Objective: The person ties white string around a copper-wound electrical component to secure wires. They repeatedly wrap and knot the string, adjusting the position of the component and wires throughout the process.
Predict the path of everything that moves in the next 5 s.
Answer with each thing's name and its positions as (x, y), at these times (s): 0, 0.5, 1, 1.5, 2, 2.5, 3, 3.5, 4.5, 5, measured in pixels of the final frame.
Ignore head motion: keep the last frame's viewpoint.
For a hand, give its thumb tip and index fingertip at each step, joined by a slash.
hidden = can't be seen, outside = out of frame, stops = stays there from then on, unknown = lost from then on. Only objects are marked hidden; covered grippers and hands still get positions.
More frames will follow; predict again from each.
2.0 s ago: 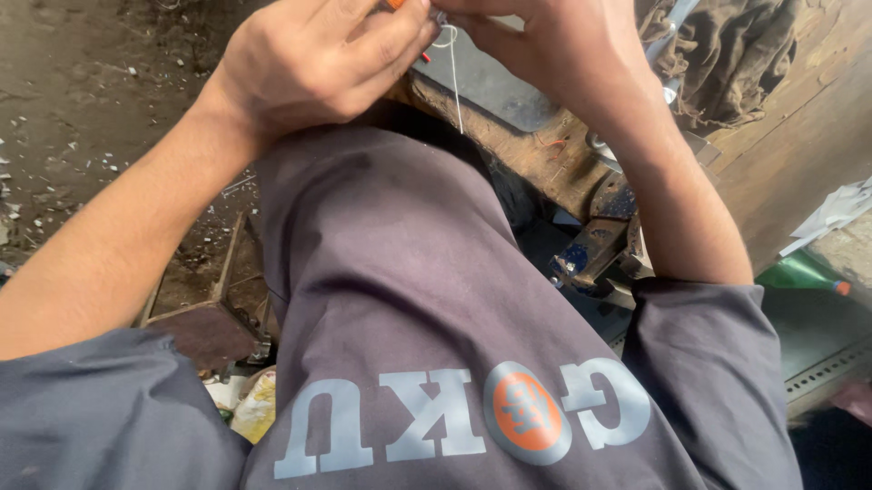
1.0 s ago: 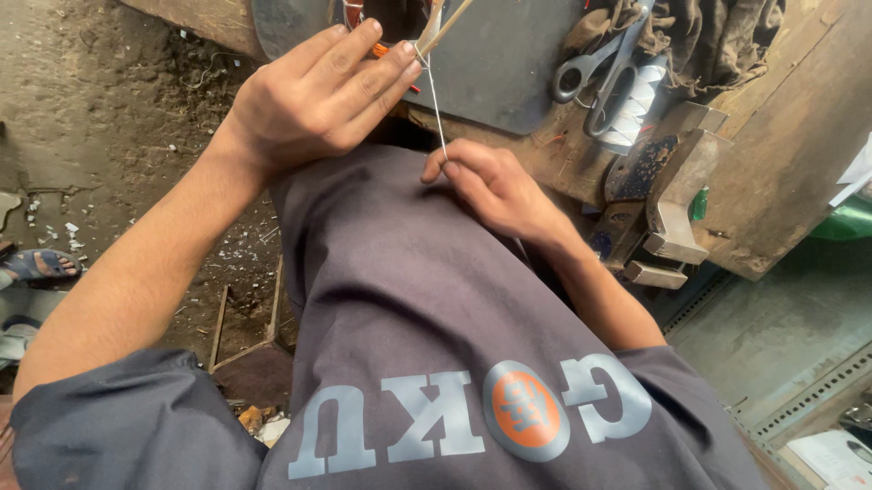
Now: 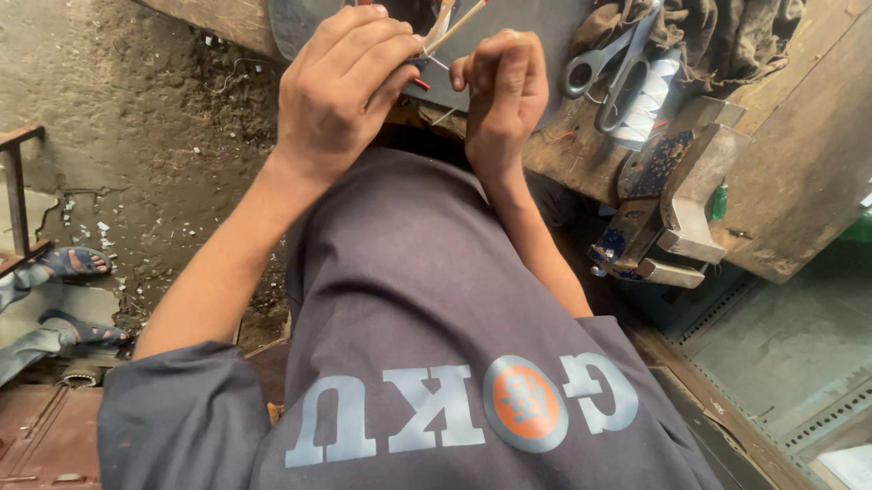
copper-wound motor stator: (402, 24) (416, 33) (421, 43) (428, 37) (422, 38) (420, 26) (417, 13) (393, 18) (375, 19) (381, 10)
white string: (440, 65) (448, 77) (445, 90) (454, 84) (444, 97) (457, 77) (470, 65) (441, 63) (436, 114) (434, 118)
red lead wire loop: (480, 5) (508, 25) (527, 38) (542, 31) (547, 35) (554, 25) outside outside outside outside
left hand: (408, 74)/(409, 40) (426, 77)/(429, 61) (430, 89)/(431, 78) (439, 83)/(437, 72) (439, 86)/(440, 74) (437, 83)/(437, 66) (444, 69)/(442, 44) (417, 80)/(408, 61) (419, 95)/(389, 51) (397, 91)/(384, 55)
right hand: (525, 32)/(484, 43) (465, 53)/(458, 57) (449, 95)/(459, 111) (452, 82)/(465, 101) (440, 110)/(450, 124) (452, 66)/(473, 70) (433, 57)/(419, 19) (450, 68)/(423, 54) (422, 71)/(426, 53) (417, 86)/(406, 48)

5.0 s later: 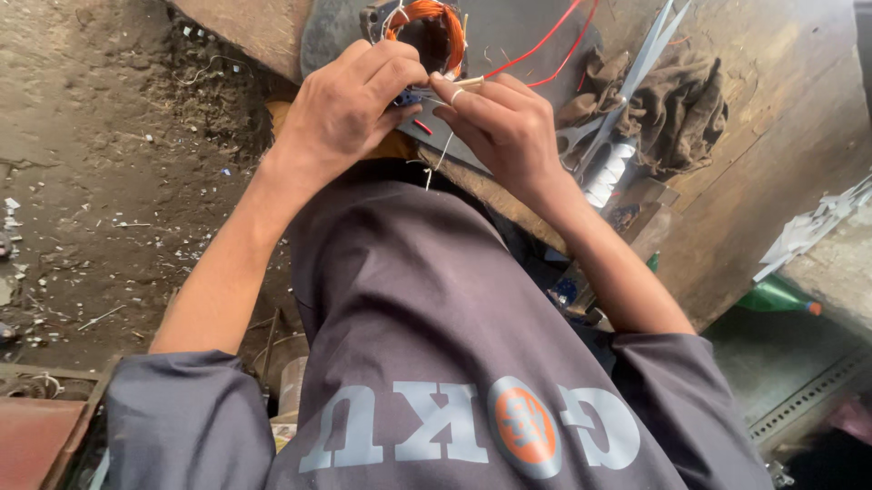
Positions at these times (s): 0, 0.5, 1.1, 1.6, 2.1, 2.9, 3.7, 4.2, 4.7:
copper-wound motor stator: (420, 41) (422, 50) (429, 56) (417, 85) (413, 122) (454, 117) (441, 103) (436, 107) (423, 123)
white string: (447, 139) (449, 142) (452, 150) (491, 241) (503, 287) (466, 137) (470, 148) (457, 181) (411, 224)
red lead wire loop: (559, 61) (552, 90) (527, 105) (473, 108) (477, 154) (552, 103) (564, 107) (514, 164) (501, 160)
left hand: (415, 110)/(415, 78) (408, 119)/(417, 87) (424, 106)/(426, 91) (410, 94)/(412, 85) (406, 133)/(414, 126) (427, 163)/(434, 160) (418, 163)/(417, 157) (419, 144)/(419, 138) (421, 139)/(422, 133)
right hand: (435, 109)/(436, 77) (431, 89)/(428, 53) (444, 100)/(450, 72) (574, 385)/(566, 385) (599, 427)/(612, 422) (491, 142)/(492, 135) (493, 153)/(489, 132) (418, 212)/(417, 225) (451, 254)/(453, 231)

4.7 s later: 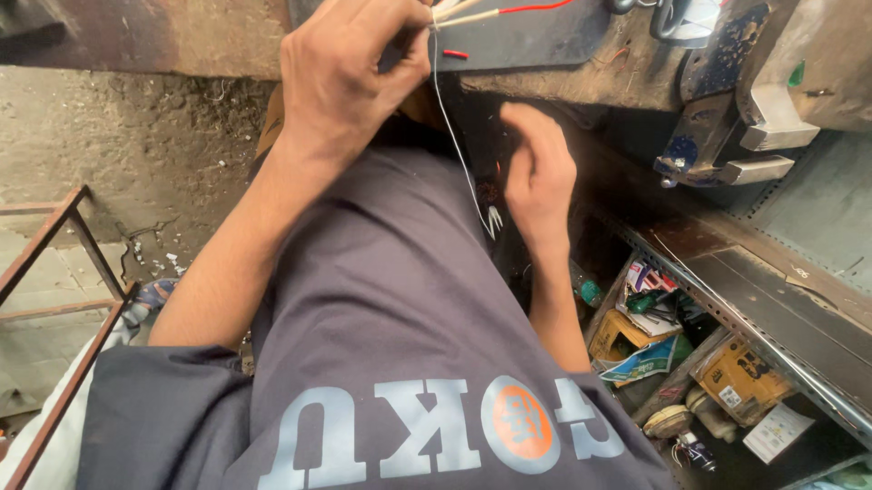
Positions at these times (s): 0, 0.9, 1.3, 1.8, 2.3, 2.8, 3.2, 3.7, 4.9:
copper-wound motor stator: (409, 14) outside outside outside outside outside (400, 0) (413, 7) (400, 14)
white string: (456, 143) (438, 33) outside (477, 60) (443, 27) (540, 35) (583, 88) (585, 73) (551, 115)
red lead wire loop: (534, 8) outside outside outside outside outside (545, 3) (549, 12) (553, 39)
left hand: (417, 38)/(414, 29) (390, 31)/(392, 14) (409, 27)/outside outside (378, 20)/outside (387, 34)/(399, 4) (392, 32)/(420, 10) (412, 43)/(427, 18) (402, 69)/(409, 48)
right hand: (516, 156)/(507, 129) (511, 71)/(475, 80) (444, 14)/outside outside outside (648, 71)/(629, 89) (728, 159)/(739, 166) (742, 120)/(734, 115) (681, 167)/(688, 160)

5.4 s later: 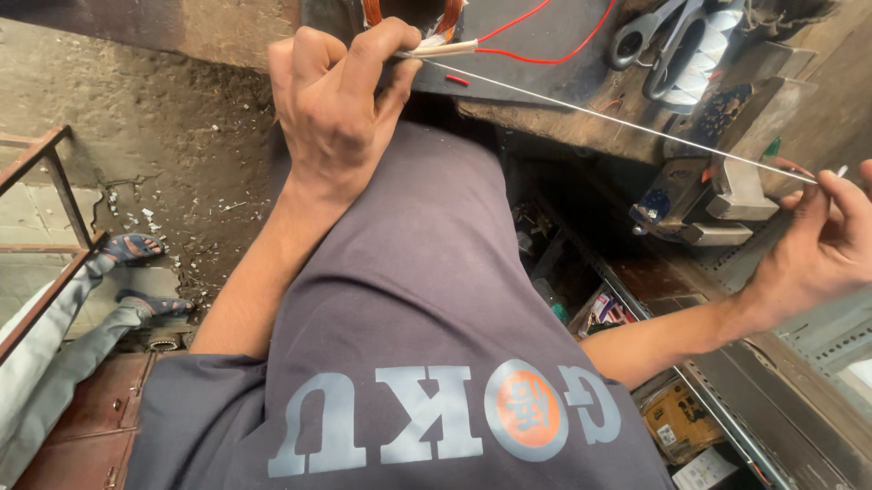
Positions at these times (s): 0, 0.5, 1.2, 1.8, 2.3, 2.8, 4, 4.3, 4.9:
copper-wound motor stator: (411, 16) (387, 25) (411, 17) (390, 1) (386, 6) (373, 25) (387, 11) (396, 16) (399, 31)
white string: (613, 120) (635, 112) (469, 19) (442, 58) (463, 51) (417, 124) (410, 79) (446, 72) (416, 54)
red lead wire loop: (559, 60) (553, 64) outside outside (553, 65) (527, 82) (561, 69) (553, 66) (554, 67)
left hand: (411, 69)/(411, 40) (377, 88)/(387, 73) (405, 108)/(418, 97) (389, 86)/(397, 79) (374, 96)/(384, 79) (374, 89)/(383, 81) (376, 74)/(388, 62) (360, 71)/(372, 64) (363, 77)/(376, 51)
right hand: (808, 180)/(823, 177) (853, 149)/(853, 154) (485, 43)/(492, 32) (467, 60)/(464, 24) (448, 75)/(465, 77) (412, 162)/(420, 157) (458, 130)/(462, 110) (507, 146)/(505, 140) (415, 70)/(423, 68)

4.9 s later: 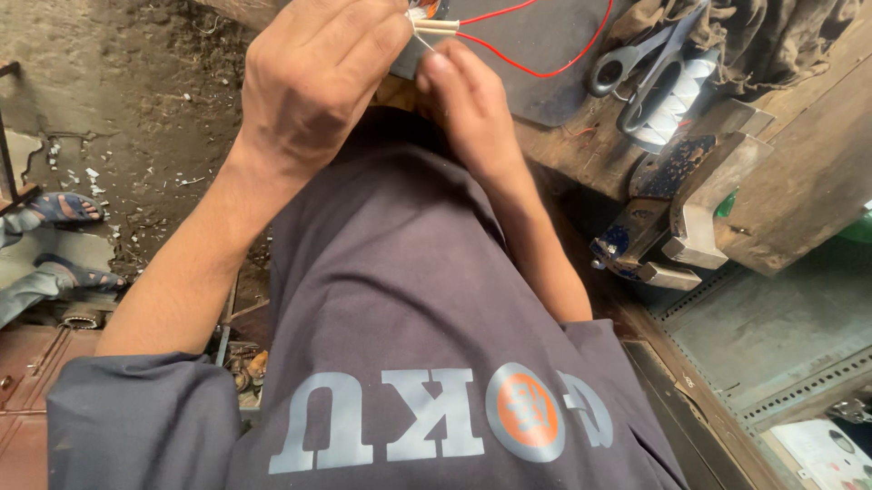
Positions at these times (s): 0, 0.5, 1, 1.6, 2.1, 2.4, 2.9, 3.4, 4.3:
copper-wound motor stator: (420, 8) outside outside outside outside outside outside outside outside
white string: (426, 45) (432, 32) outside (410, 48) (432, 91) (414, 104) (421, 110) (445, 120) (548, 116)
red lead wire loop: (556, 72) outside outside outside outside outside (590, 9) (599, 22) (556, 71)
left hand: (376, 46)/(394, 22) (383, 34)/(405, 2) (388, 28)/(404, 9) (391, 23)/(409, 4) (396, 19)/(413, 5) (390, 17)/(399, 1) (403, 35)/outside (407, 12)/(414, 6) (381, 16)/(394, 1)
right hand: (424, 59)/(431, 61) (572, 37)/(503, 64) outside (436, 39)/(445, 47) (449, 22)/(482, 25) (431, 19)/outside (444, 5)/outside (434, 15)/outside (713, 216)/(689, 220)

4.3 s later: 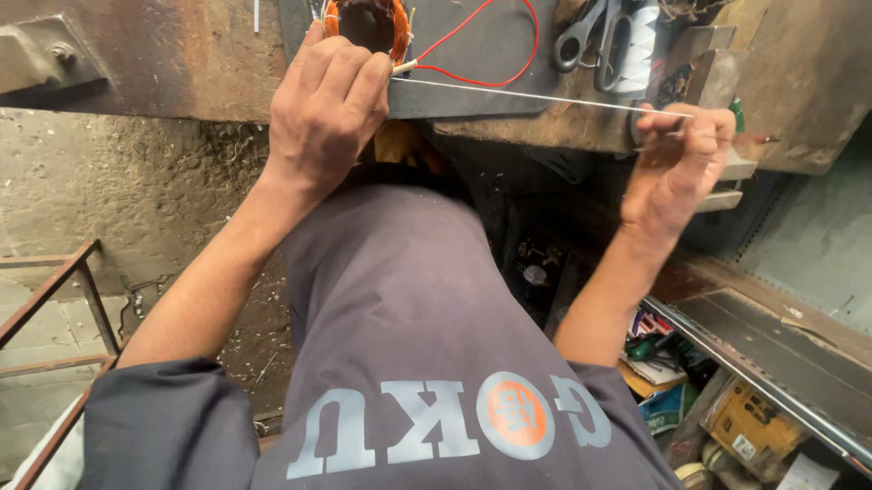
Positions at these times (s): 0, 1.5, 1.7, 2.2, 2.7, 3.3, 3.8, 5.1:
copper-wound motor stator: (367, 27) (377, 48) (379, 44) (388, 41) (385, 45) (350, 27) (326, 28) (296, 36)
white string: (525, 94) (418, 106) (418, 106) (432, 106) (442, 106) (526, 56) hidden (526, 64)
red lead wire loop: (518, 61) (516, 79) (541, 78) (454, 247) (444, 221) (469, 86) (457, 74) (413, 21)
left hand: (370, 79)/(376, 63) (366, 93)/(382, 74) (371, 88)/(385, 62) (389, 91)/(396, 75) (378, 103)/(390, 84) (340, 75)/(351, 50) (340, 87)/(365, 81) (290, 87)/(304, 58)
right hand: (707, 120)/(689, 134) (435, 62)/(430, 44) (430, 66)/(427, 45) (399, 113)/(401, 95) (473, 131)/(472, 125) (662, 35)/(669, 27) unknown

